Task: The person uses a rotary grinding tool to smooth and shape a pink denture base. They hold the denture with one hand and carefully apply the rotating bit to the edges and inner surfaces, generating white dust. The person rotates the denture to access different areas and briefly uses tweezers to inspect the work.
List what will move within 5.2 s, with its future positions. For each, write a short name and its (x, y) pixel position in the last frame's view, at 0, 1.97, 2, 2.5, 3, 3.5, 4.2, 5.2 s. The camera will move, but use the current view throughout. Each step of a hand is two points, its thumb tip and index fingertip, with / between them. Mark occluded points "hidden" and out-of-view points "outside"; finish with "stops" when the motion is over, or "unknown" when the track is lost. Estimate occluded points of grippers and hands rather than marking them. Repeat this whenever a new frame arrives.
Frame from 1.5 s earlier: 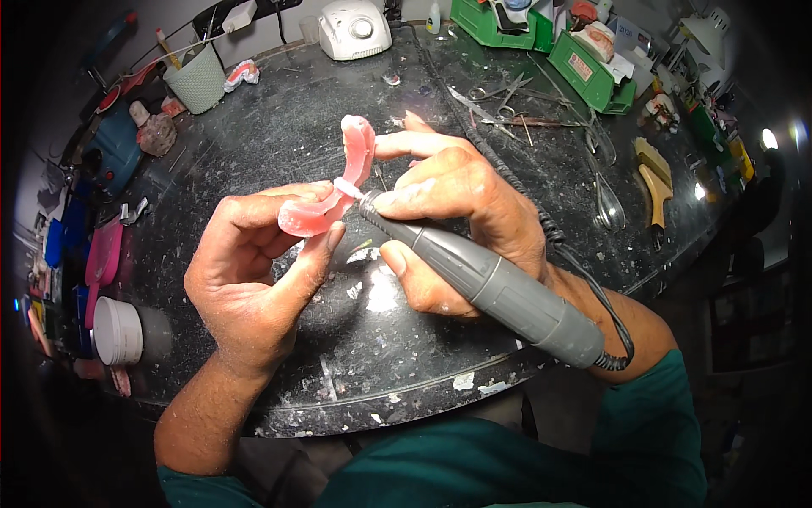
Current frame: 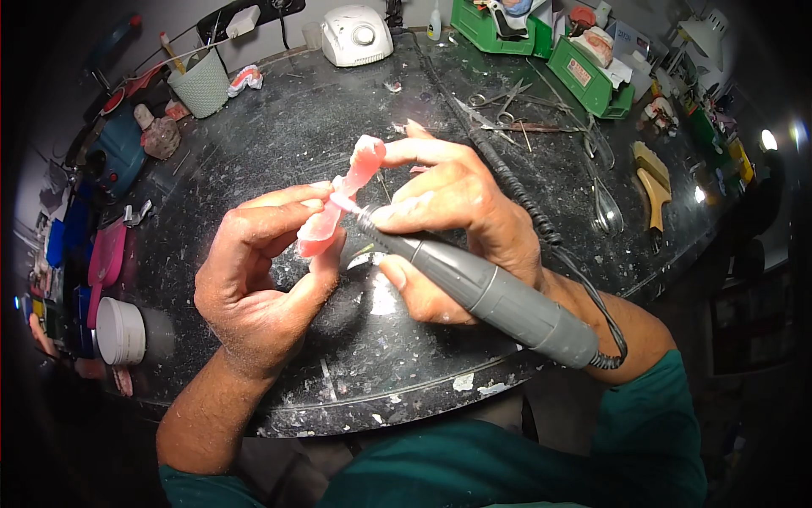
gray rotary grinding handpiece: (482, 287) (485, 292) (485, 291) (481, 287) (484, 280) (488, 282) (507, 252) (507, 247)
left hand: (336, 242)/(310, 210) (335, 241)/(311, 214) (336, 240)/(312, 213) (332, 238)/(314, 210) (326, 232)/(311, 203) (322, 229)/(305, 204) (293, 201)/(310, 187) (290, 203)/(310, 187)
right hand: (387, 267)/(387, 225) (388, 263)/(386, 230) (388, 264)/(386, 232) (395, 256)/(396, 218) (397, 249)/(402, 214) (406, 243)/(401, 204) (412, 222)/(427, 168) (417, 221)/(415, 171)

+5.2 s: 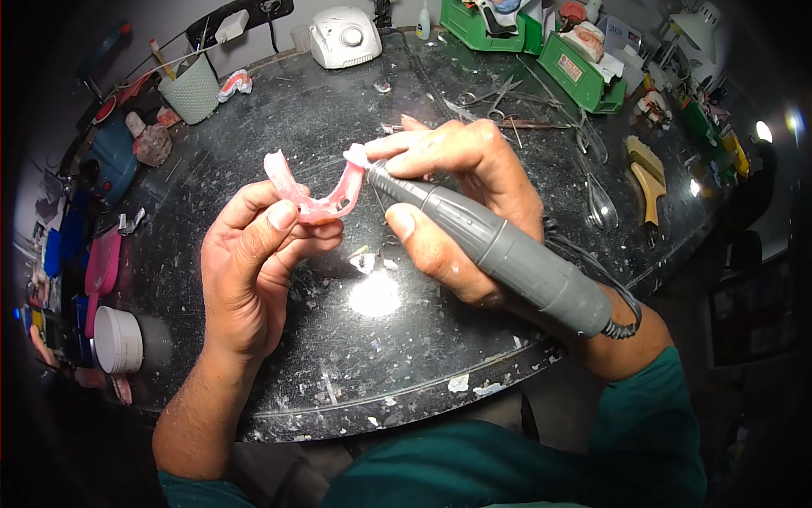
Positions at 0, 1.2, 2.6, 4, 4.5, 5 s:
pink denture: (318, 207) (342, 195) (322, 210) stops
gray rotary grinding handpiece: (497, 246) (481, 237) (483, 288) (481, 285) (471, 286) (466, 313)
left hand: (278, 207)/(299, 191) (332, 248)/(314, 215) (317, 235)/(292, 198) (320, 235)/(299, 222) stops
right hand: (405, 223)/(401, 172) (373, 219)/(386, 160) (387, 281)/(380, 219) (384, 279)/(368, 229) (383, 297)/(363, 249) (374, 319)/(351, 278)

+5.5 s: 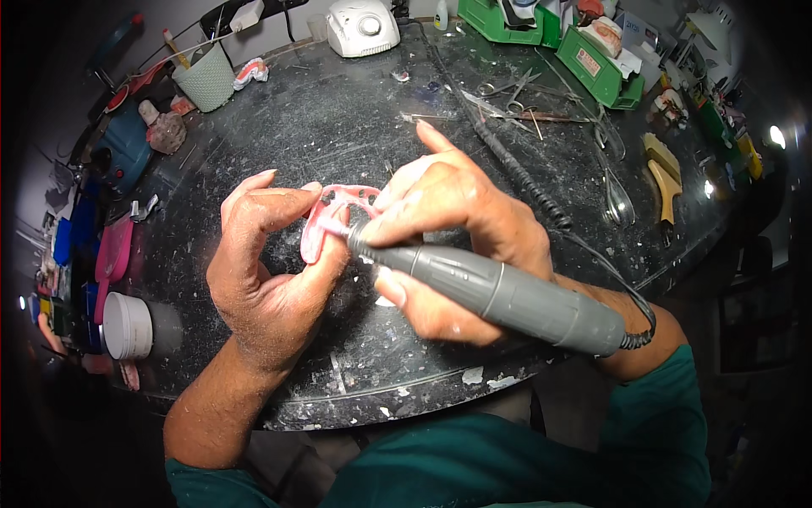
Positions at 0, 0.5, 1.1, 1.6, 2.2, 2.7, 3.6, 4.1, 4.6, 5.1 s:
pink denture: (337, 201) (345, 200) (379, 221) (351, 204) (331, 191) (334, 195) (369, 190) (343, 170) stops
gray rotary grinding handpiece: (488, 287) (509, 235) (504, 196) (519, 189) (496, 236) (490, 246) (514, 200) (488, 256) stops
left hand: (336, 224)/(313, 205) (330, 217)/(302, 200) (345, 218)/(360, 191) (335, 215)/(340, 196) (343, 219)/(320, 202) (349, 223)/(327, 204) (344, 222)/(320, 186) (334, 218)/(305, 186) (340, 224)/(315, 194) (340, 227)/(312, 196)
right hand: (396, 281)/(378, 233) (402, 211)/(411, 149) (402, 210)/(392, 163) (407, 167)/(413, 109) (402, 231)/(385, 178) (398, 240)/(379, 191) (407, 183)/(417, 109) (413, 227)/(392, 177) stops

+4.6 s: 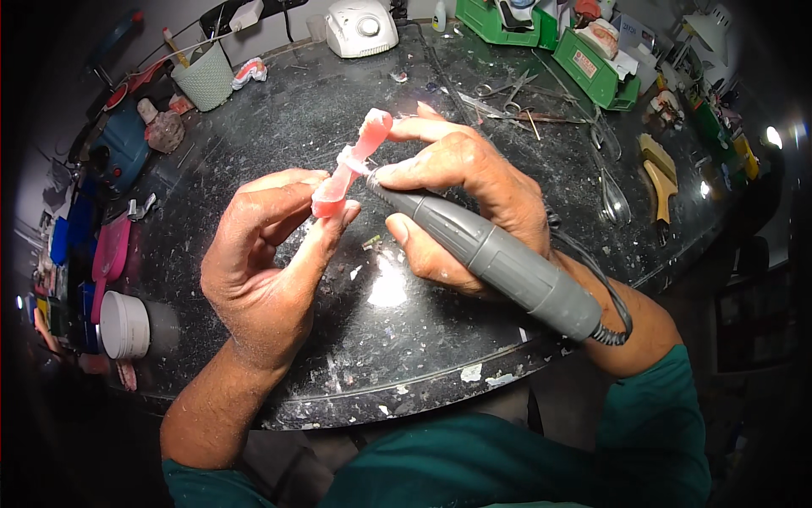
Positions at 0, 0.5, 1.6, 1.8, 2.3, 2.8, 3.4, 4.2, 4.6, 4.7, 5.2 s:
gray rotary grinding handpiece: (487, 249) (489, 252) (490, 253) (491, 254) (485, 261) (494, 255) (489, 262) (478, 297) (483, 289) (488, 292) (489, 292)
left hand: (340, 221)/(316, 190) (341, 224)/(313, 192) (336, 219)/(309, 193) (337, 219)/(310, 193) (345, 224)/(314, 195) (341, 223)/(311, 193) (340, 221)/(314, 196) (344, 232)/(318, 204) stops
right hand: (404, 221)/(394, 180) (409, 219)/(392, 177) (408, 224)/(393, 182) (409, 225)/(395, 183) (407, 226)/(389, 179) (410, 226)/(393, 179) (401, 241)/(385, 203) (397, 267)/(370, 229) (404, 263)/(382, 229) (406, 263)/(386, 229) (408, 273)/(387, 233)

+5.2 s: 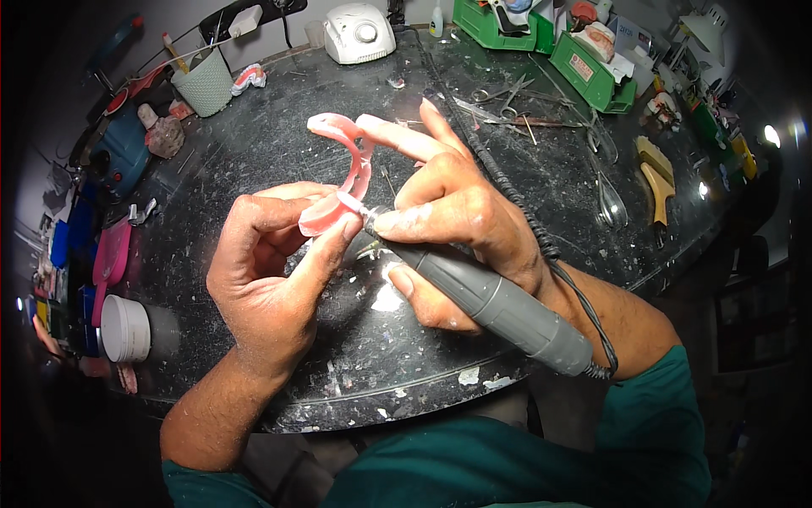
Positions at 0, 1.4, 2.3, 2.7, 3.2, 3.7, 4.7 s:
pink denture: (354, 174) (349, 177) (346, 179) (355, 187) stops
gray rotary grinding handpiece: (483, 296) (464, 309) (465, 310) (475, 308) (469, 306) (470, 310) (477, 303)
right hand: (405, 278)/(383, 240) (384, 289)/(353, 252) (386, 293)/(357, 257) (389, 292)/(372, 258) (386, 289)/(366, 261) (383, 293)/(362, 266) (388, 295)/(372, 255)

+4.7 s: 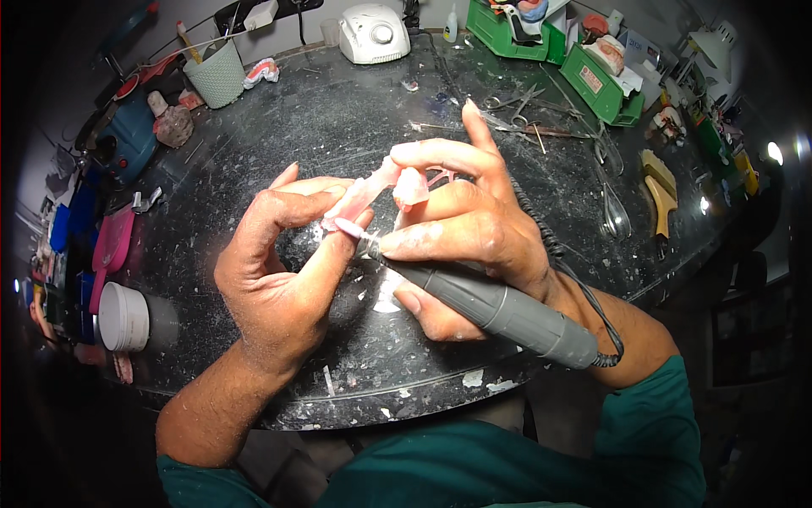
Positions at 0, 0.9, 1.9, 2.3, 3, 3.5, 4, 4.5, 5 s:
pink denture: (376, 185) (371, 190) (376, 191) (371, 194) (371, 183) (392, 213) (385, 196) (391, 172) (393, 195)
gray rotary grinding handpiece: (490, 305) (487, 305) (491, 308) (490, 306) (528, 269) (511, 205) (520, 216) (523, 217) (517, 230)
left hand: (351, 222)/(343, 208) (352, 224)/(343, 211) (354, 226)/(343, 215) (357, 227)/(346, 214) (349, 220)/(339, 205) (354, 239)/(356, 189) (361, 226)/(345, 181) (348, 210)/(337, 195) (361, 211)/(376, 191)
right hand: (399, 294)/(390, 253) (400, 295)/(386, 256) (400, 294)/(385, 258) (400, 294)/(385, 256) (443, 291)/(461, 193) (410, 211)/(408, 157) (416, 202)/(428, 139) (426, 191)/(446, 124) (420, 203)/(423, 157)

